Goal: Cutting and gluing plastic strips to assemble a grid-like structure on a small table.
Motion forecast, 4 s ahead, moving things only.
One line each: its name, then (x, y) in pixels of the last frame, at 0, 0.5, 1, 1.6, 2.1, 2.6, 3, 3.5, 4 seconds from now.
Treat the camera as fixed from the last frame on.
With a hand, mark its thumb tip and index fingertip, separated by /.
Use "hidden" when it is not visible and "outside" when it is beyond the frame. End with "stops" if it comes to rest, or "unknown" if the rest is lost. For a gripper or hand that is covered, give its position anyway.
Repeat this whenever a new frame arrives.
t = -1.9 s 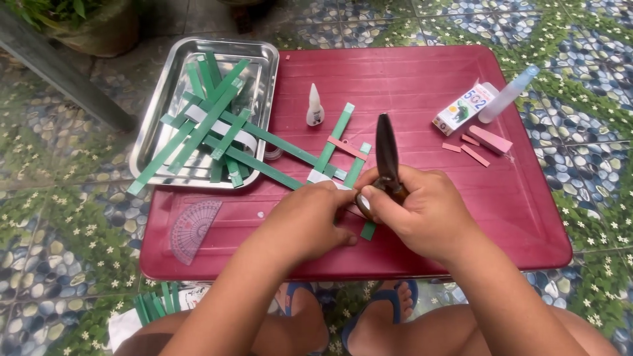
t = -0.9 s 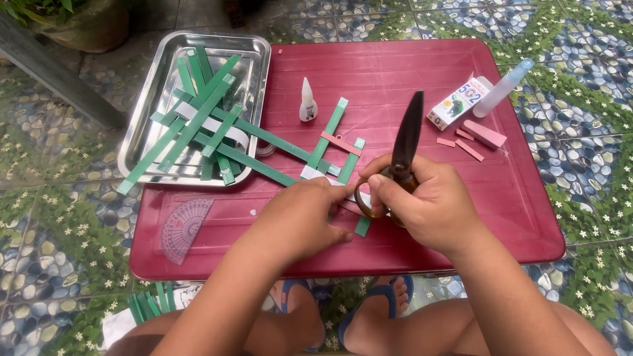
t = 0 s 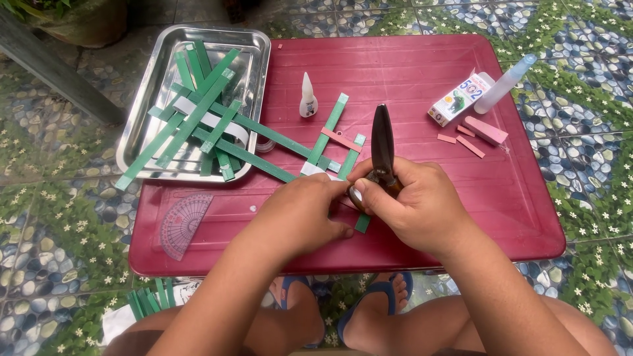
scissors with gold handles: (383, 172) (385, 169) (384, 168) (394, 167) (403, 163) (436, 145) (452, 140) (440, 151) (434, 145)
left hand: (352, 233)/(345, 205) (342, 206)/(346, 191) (348, 215)/(372, 163) (367, 228)/(361, 187) (363, 224)/(353, 188) (350, 201)/(341, 203) (337, 185)/(336, 178) (274, 168)/(250, 199) (307, 163)/(291, 193)
right hand: (362, 183)/(351, 183) (363, 182)/(352, 182) (365, 180)/(354, 181) (370, 180)/(359, 175) (376, 175)/(365, 172) (407, 151)/(395, 150) (459, 166)/(452, 144) (429, 183)/(456, 156) (423, 184)/(454, 150)

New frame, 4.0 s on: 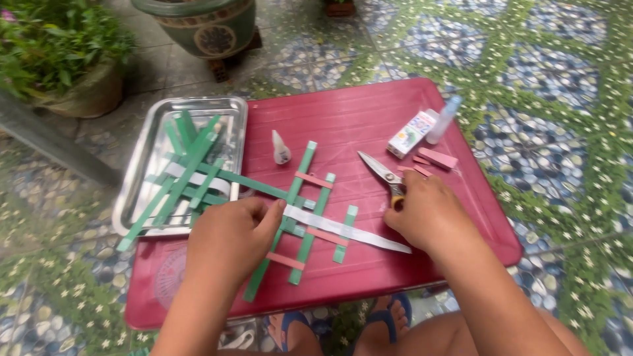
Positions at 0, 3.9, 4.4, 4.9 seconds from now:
scissors with gold handles: (390, 178) (589, 308) (556, 296) outside
right hand: (384, 213)/(409, 180) (571, 321)/(582, 329) (536, 307)/(543, 316) outside

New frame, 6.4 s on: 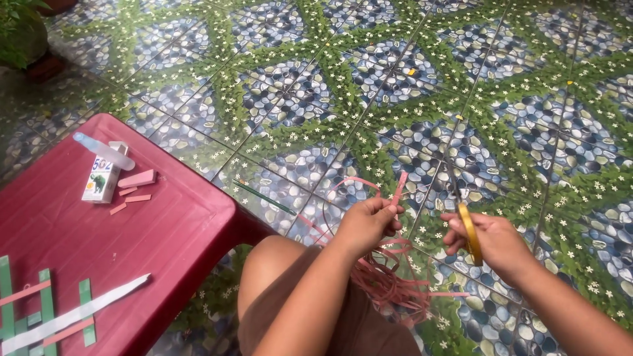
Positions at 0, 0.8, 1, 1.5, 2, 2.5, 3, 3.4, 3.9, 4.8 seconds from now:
scissors with gold handles: (460, 206) (434, 221) (427, 214) (431, 212) (428, 214) (425, 246) (413, 255) (407, 259) (409, 257) (388, 250)
long pink plastic strip: (393, 210) (391, 212) (392, 213) (392, 212) (393, 217) (373, 216) (372, 218) (371, 216) (373, 216) (379, 214)
left hand: (394, 207)/(402, 212) (395, 206)/(400, 210) (397, 208)/(400, 211) (395, 210)/(401, 214) (396, 215)/(402, 219) (379, 195)/(386, 195) (378, 193)/(385, 192) (377, 192)/(385, 191) (379, 192)/(387, 191) (385, 196)/(393, 197)
right hand: (452, 225)/(442, 221) (424, 242)/(442, 244) (421, 237)/(437, 237) (434, 233)/(452, 232) (430, 233)/(450, 235) (433, 266)/(444, 262) (431, 272)/(431, 267) (426, 279)/(424, 270) (426, 277)/(427, 268) (400, 262)/(408, 256)

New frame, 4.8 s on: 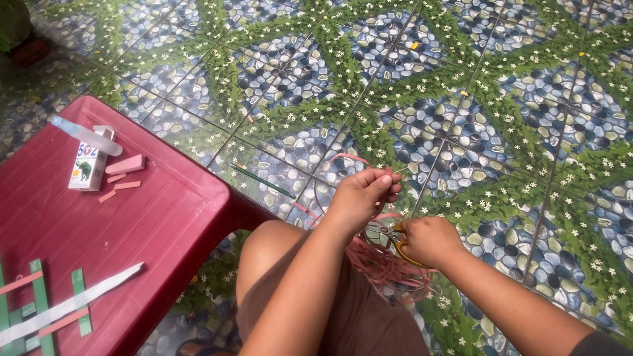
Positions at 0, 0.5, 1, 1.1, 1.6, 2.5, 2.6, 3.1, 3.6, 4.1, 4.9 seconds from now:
scissors with gold handles: (392, 233) (395, 236) (400, 234) (392, 226) outside (4, 287) (0, 308) outside outside outside outside
tangled bundle of pink strips: (383, 263) (384, 263) (188, 289) stops
long pink plastic strip: (382, 198) (382, 199) (291, 226) (180, 266) outside outside outside outside outside hidden hidden
left hand: (388, 179)/(396, 179) (386, 177)/(394, 176) (280, 186)/(297, 175) (164, 221)/(189, 201) outside outside outside outside outside outside outside
right hand: (404, 245)/(412, 240) (408, 248)/(415, 244) (396, 243)/(406, 245) (384, 236)/(391, 235) outside/(23, 277) (9, 319)/(28, 321) (10, 341)/(27, 337) outside outside outside/(23, 355) outside

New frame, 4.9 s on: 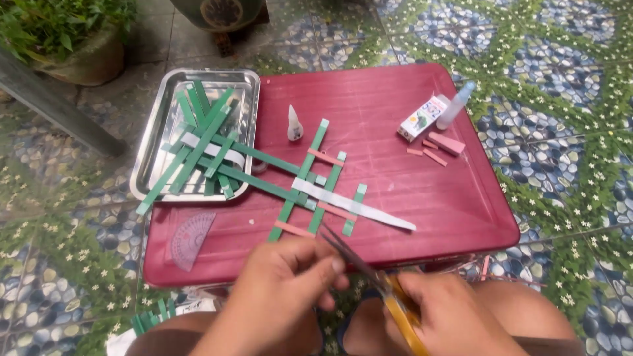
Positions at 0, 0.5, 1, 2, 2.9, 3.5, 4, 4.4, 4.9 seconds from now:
scissors with gold handles: (383, 284) outside outside (385, 151) (385, 150) (389, 163) (405, 171) stops
long pink plastic strip: hidden outside outside (329, 203) (303, 179) (294, 190) (250, 170) (266, 182) (271, 177)
left hand: (341, 265)/(343, 277) outside outside (343, 196)/(341, 177) (302, 172)/(311, 158) (299, 184)/(313, 181) (254, 183)/(258, 187) (283, 205)/(271, 216) (280, 218)/(276, 208)
right hand: (393, 319)/(397, 320) outside outside (357, 184)/(359, 192) (358, 183)/(360, 190) (380, 197)/(390, 194) (417, 194)/(430, 203) (412, 191)/(432, 205) (407, 192)/(424, 203)

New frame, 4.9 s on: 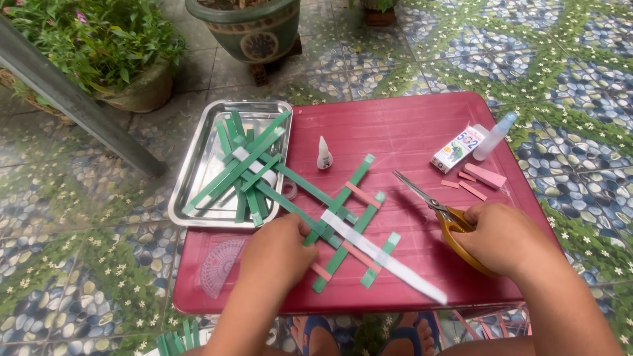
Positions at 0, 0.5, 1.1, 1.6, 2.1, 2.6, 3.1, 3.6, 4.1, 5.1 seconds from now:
scissors with gold handles: (438, 208) (435, 208) (435, 211) (434, 211) (430, 209) (433, 207) (435, 208) (437, 206) (442, 201) (428, 199)
grid of green, pink and white strips: (297, 197) (303, 191) (310, 192) (310, 192) (310, 192) (310, 192) (307, 191) (332, 184) (327, 187) (327, 187)
small white glue bottle: (324, 155) (324, 155) (322, 150) (215, 184) (205, 187) (210, 190) (215, 194) stops
long pink plastic strip: (301, 209) (307, 204) (317, 128) hidden hidden hidden (322, 207) (316, 205) (305, 200) (327, 252)
left hand: (308, 252)/(304, 240) (290, 242)/(293, 233) (332, 160)/(322, 154) (226, 190)/(226, 194) (214, 196)/(214, 196) (271, 198)/(243, 187) (280, 248)/(291, 241) (305, 221)/(305, 220) (299, 212)/(311, 224) (334, 229)/(340, 236)
right hand: (443, 229)/(462, 242) (440, 229)/(461, 244) (446, 232)/(463, 247) (441, 230)/(461, 248) (438, 231)/(461, 248) (441, 229)/(461, 244) (443, 230)/(462, 244) (446, 229)/(465, 244) (448, 224)/(463, 233) (424, 224)/(427, 219)

